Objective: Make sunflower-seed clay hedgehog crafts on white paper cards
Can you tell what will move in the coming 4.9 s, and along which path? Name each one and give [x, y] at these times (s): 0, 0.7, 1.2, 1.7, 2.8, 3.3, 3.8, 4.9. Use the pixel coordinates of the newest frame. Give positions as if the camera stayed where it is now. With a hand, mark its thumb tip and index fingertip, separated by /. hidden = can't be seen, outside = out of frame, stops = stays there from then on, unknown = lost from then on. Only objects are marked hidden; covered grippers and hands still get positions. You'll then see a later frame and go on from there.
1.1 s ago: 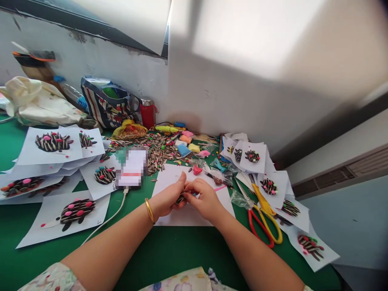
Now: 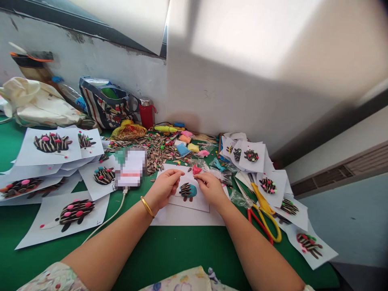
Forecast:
handful of striped sunflower seeds: hidden hidden [173, 185] [177, 193] [179, 196] [179, 193] hidden [174, 183]
left hand: [185, 172]/[184, 175] [183, 172]/[183, 174] [173, 163]/[184, 174] [182, 167]/[193, 183] [187, 172]/[191, 190] [193, 181]/[189, 188] [191, 180]/[186, 183] [177, 167]/[184, 175]
right hand: [198, 180]/[192, 177] [194, 184]/[189, 187] [195, 182]/[190, 182] [185, 191]/[180, 189] [184, 193]/[182, 193] [193, 184]/[190, 183] [194, 183]/[191, 182] [196, 187]/[191, 191]

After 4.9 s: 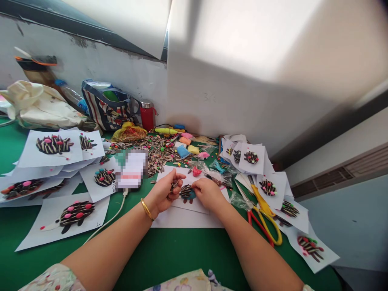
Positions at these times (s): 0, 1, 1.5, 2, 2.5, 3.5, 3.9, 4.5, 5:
handful of striped sunflower seeds: [174, 185] [181, 194] [179, 192] [177, 190] [175, 188] [182, 195] hidden hidden hidden
left hand: [178, 169]/[184, 177] [186, 173]/[194, 189] [192, 181]/[187, 186] [187, 178]/[185, 180] [175, 167]/[186, 178] [192, 179]/[192, 193] [194, 181]/[187, 190] [182, 170]/[183, 178] [179, 169]/[183, 177]

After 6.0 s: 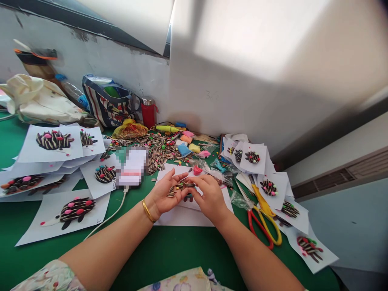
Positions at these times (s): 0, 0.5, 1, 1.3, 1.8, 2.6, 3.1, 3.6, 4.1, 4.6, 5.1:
handful of striped sunflower seeds: [178, 188] [182, 194] [181, 196] [181, 192] [179, 191] hidden hidden hidden hidden hidden [169, 183]
left hand: [176, 170]/[187, 174] [193, 183]/[192, 185] [186, 175]/[193, 183] [180, 169]/[196, 176] [186, 173]/[193, 177] [195, 182]/[197, 181] [194, 180]/[190, 184] [185, 172]/[185, 174] [181, 171]/[181, 173] [180, 171]/[181, 173] [173, 170]/[176, 170]
right hand: [191, 188]/[188, 180] [196, 185]/[191, 183] [193, 188]/[185, 183] [194, 187]/[191, 185] [198, 185]/[195, 184] [194, 188]/[193, 192] [193, 186]/[193, 185] [203, 181]/[201, 183] [200, 185]/[198, 188] [198, 185]/[197, 188] [188, 198]/[187, 199]

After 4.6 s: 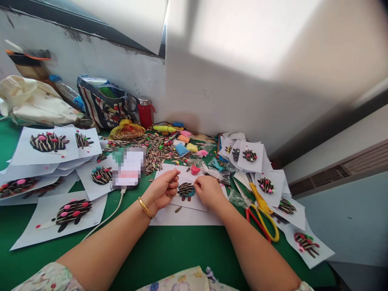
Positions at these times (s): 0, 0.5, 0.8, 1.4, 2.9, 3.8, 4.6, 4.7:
handful of striped sunflower seeds: hidden [166, 183] [166, 184] [168, 183] [168, 183] [178, 190] hidden hidden
striped sunflower seed: [178, 209] [178, 209] [176, 211] [194, 186] [193, 186] hidden hidden hidden
left hand: [177, 171]/[178, 173] [171, 170]/[173, 170] [168, 169]/[173, 168] [168, 168]/[174, 168] [168, 169]/[175, 169] [179, 172]/[187, 175] [189, 178]/[188, 182] [185, 174]/[186, 178]
right hand: [196, 184]/[195, 187] [186, 197]/[185, 199] [177, 212]/[180, 213] [199, 185]/[195, 188] [197, 187]/[194, 189] [187, 188]/[185, 188] [199, 184]/[198, 187] [201, 186]/[200, 190]

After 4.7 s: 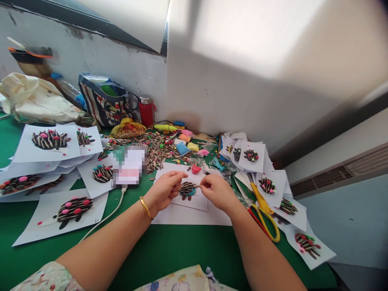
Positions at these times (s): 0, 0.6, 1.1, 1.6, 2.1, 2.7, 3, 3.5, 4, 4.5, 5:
handful of striped sunflower seeds: hidden hidden hidden hidden [169, 182] [179, 193] [180, 192] [182, 191] [183, 197] [185, 186] hidden
left hand: [186, 173]/[186, 177] [181, 170]/[181, 173] [178, 169]/[179, 172] [176, 168]/[177, 171] [163, 165]/[174, 163] [174, 169]/[194, 172] [175, 171]/[194, 173] [179, 171]/[194, 173] [182, 174]/[197, 176] [180, 170]/[190, 171] [176, 138]/[176, 141]
right hand: [202, 186]/[201, 189] [211, 183]/[207, 182] [202, 190]/[201, 192] [205, 185]/[204, 187] [208, 176]/[205, 173] [184, 190]/[179, 186] [190, 187]/[185, 185] [194, 185]/[191, 188] [185, 194]/[179, 193] [202, 182]/[196, 181] [204, 178]/[200, 178]

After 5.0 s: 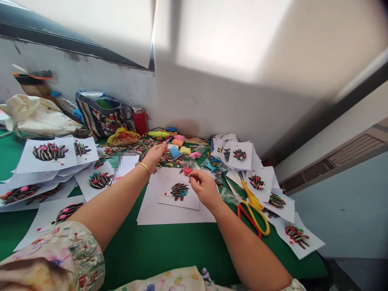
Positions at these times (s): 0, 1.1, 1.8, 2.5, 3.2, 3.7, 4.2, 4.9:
handful of striped sunflower seeds: hidden hidden [150, 157] [158, 171] hidden hidden hidden hidden
striped sunflower seed: [189, 176] [187, 178] [187, 178] [187, 180] [185, 177] [188, 185] [187, 188] hidden
left hand: [166, 143]/[167, 146] [164, 153]/[159, 153] [155, 154]/[155, 151] [161, 161]/[160, 165] [185, 175]/[181, 182] [183, 177]/[181, 180] [167, 167]/[166, 169] [168, 168]/[168, 169]
right hand: [192, 179]/[189, 179] [190, 181]/[187, 182] [190, 182]/[187, 182] [189, 182]/[187, 180] [189, 181]/[188, 179] [191, 185]/[191, 186] [190, 189]/[190, 191] [191, 190]/[189, 186]

